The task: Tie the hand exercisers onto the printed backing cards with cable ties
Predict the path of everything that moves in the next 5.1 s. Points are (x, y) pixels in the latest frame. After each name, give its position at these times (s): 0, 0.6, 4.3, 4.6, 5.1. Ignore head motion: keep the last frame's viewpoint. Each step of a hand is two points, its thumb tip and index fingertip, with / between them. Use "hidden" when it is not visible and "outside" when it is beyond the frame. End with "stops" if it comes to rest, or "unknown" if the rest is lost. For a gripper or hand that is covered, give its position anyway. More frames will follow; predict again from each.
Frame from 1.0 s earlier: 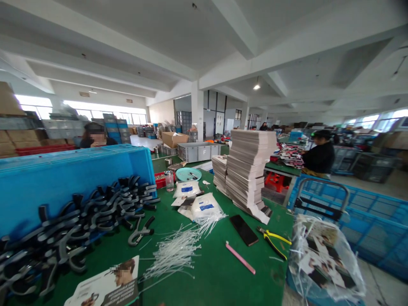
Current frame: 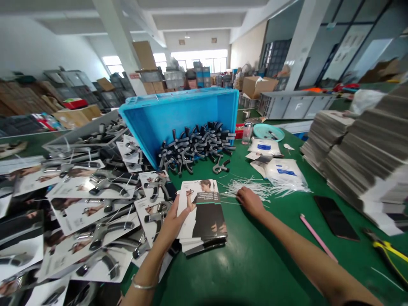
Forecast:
printed backing card: (201, 209) (203, 214) (170, 244) (181, 243) (185, 228)
left hand: (190, 206)/(182, 194) (190, 216)/(180, 203) unknown
right hand: (238, 198)/(236, 198) (241, 183)/(240, 188) (171, 234)/(172, 236) (208, 207)/(206, 208) (231, 207)/(231, 207)

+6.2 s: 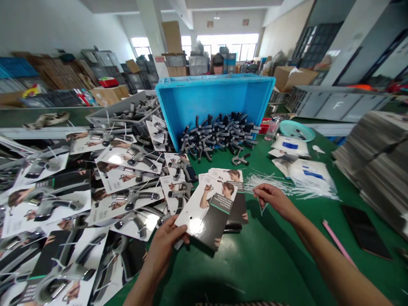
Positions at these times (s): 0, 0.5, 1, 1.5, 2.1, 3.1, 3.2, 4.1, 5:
printed backing card: (207, 211) (214, 223) (206, 219) (207, 219) (207, 221) (208, 221) (208, 221) (206, 214) (218, 208)
white cable tie: (261, 204) (225, 181) (214, 193) (218, 190) (216, 194) (204, 198) (204, 197) (203, 191) (219, 188)
left hand: (188, 222)/(188, 216) (193, 216)/(195, 207) (189, 207)/(194, 202) (191, 209)/(192, 203) (196, 211)/(196, 204) (198, 212)/(195, 205) (198, 213)/(196, 206) (189, 216)/(196, 208) (205, 196)/(211, 197)
right hand: (257, 188)/(257, 192) (227, 175)/(225, 174) (209, 194)/(203, 190) (212, 191)/(206, 188) (211, 194)/(204, 190) (201, 201)/(196, 201) (200, 200)/(196, 201) (202, 192)/(200, 193) (222, 186)/(219, 187)

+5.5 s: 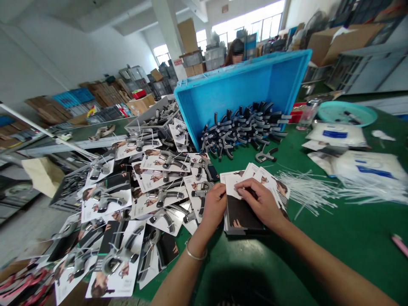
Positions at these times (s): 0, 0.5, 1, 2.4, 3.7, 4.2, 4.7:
printed backing card: (244, 204) (229, 238) (224, 235) (225, 247) (224, 206) (221, 199) (248, 202)
stack of printed backing cards: (261, 196) (261, 196) (261, 196) (261, 196) (236, 201) (244, 202) (248, 194)
white cable tie: (242, 190) (224, 217) (220, 215) (216, 220) (217, 216) (208, 209) (248, 215)
left hand: (230, 191)/(238, 192) (214, 217)/(221, 213) (212, 221)/(219, 220) (214, 217)/(210, 206) (214, 215)/(206, 204) (207, 198)/(200, 190) (239, 215)/(230, 196)
right hand: (241, 190)/(237, 188) (224, 217)/(218, 216) (222, 212)/(217, 211) (221, 222)/(219, 225) (249, 194)/(239, 190) (260, 185)/(257, 175) (261, 186)/(262, 170)

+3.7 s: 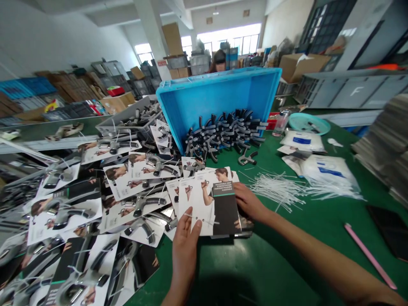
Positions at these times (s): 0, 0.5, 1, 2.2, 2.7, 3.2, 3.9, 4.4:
printed backing card: (208, 209) (206, 203) (231, 204) (225, 207) (227, 211) stops
stack of printed backing cards: (220, 204) (227, 204) (232, 196) (233, 201) stops
white cable tie: (201, 220) (192, 214) (232, 216) (229, 226) (224, 226) (225, 227) hidden hidden
grey and black hand exerciser: (247, 158) (247, 158) (247, 158) (264, 148) (217, 195) (225, 205) (227, 208) (227, 208)
left hand: (198, 220)/(190, 209) (191, 203)/(183, 194) (223, 217)/(215, 199) (203, 221)/(205, 215) (203, 203)/(199, 190) (205, 206)/(209, 200) (230, 187)/(229, 189) (226, 188)/(226, 190)
right hand: (232, 196)/(223, 192) (242, 186)/(240, 177) (243, 187)/(244, 172) (267, 146)/(272, 149) (226, 192)/(231, 194) (237, 209)/(236, 200) (236, 205)/(232, 196) (236, 208)/(229, 203)

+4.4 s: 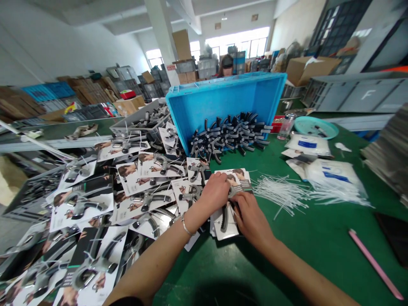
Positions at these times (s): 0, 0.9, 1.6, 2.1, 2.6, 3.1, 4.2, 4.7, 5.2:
white cable tie: hidden hidden hidden (219, 218) (223, 197) (228, 198) stops
left hand: (228, 188)/(228, 190) (223, 183)/(227, 180) (220, 185)/(224, 186) (223, 191)/(225, 193) (221, 194)/(225, 189) (227, 199)/(230, 199) stops
right hand: (236, 208)/(230, 202) (234, 202)/(230, 194) (233, 202)/(229, 197) (238, 211)/(232, 201) (231, 203)/(231, 203) (233, 199)/(232, 202) (231, 208)/(231, 211) stops

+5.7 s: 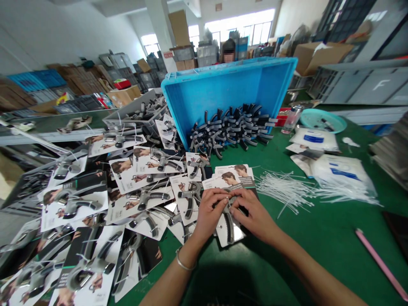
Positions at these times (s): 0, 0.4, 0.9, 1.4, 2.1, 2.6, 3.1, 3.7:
left hand: (227, 199)/(232, 196) (227, 199)/(231, 197) (227, 199)/(232, 197) (227, 199)/(232, 197) (227, 199)/(232, 197) (229, 201)/(234, 200) (226, 195)/(227, 197) (238, 229)/(239, 227)
right hand: (233, 208)/(234, 212) (233, 210)/(234, 213) (233, 209)/(234, 213) (232, 209)/(233, 214) (232, 208)/(233, 213) (232, 204)/(232, 209) (235, 204)/(229, 200) (235, 202)/(231, 200)

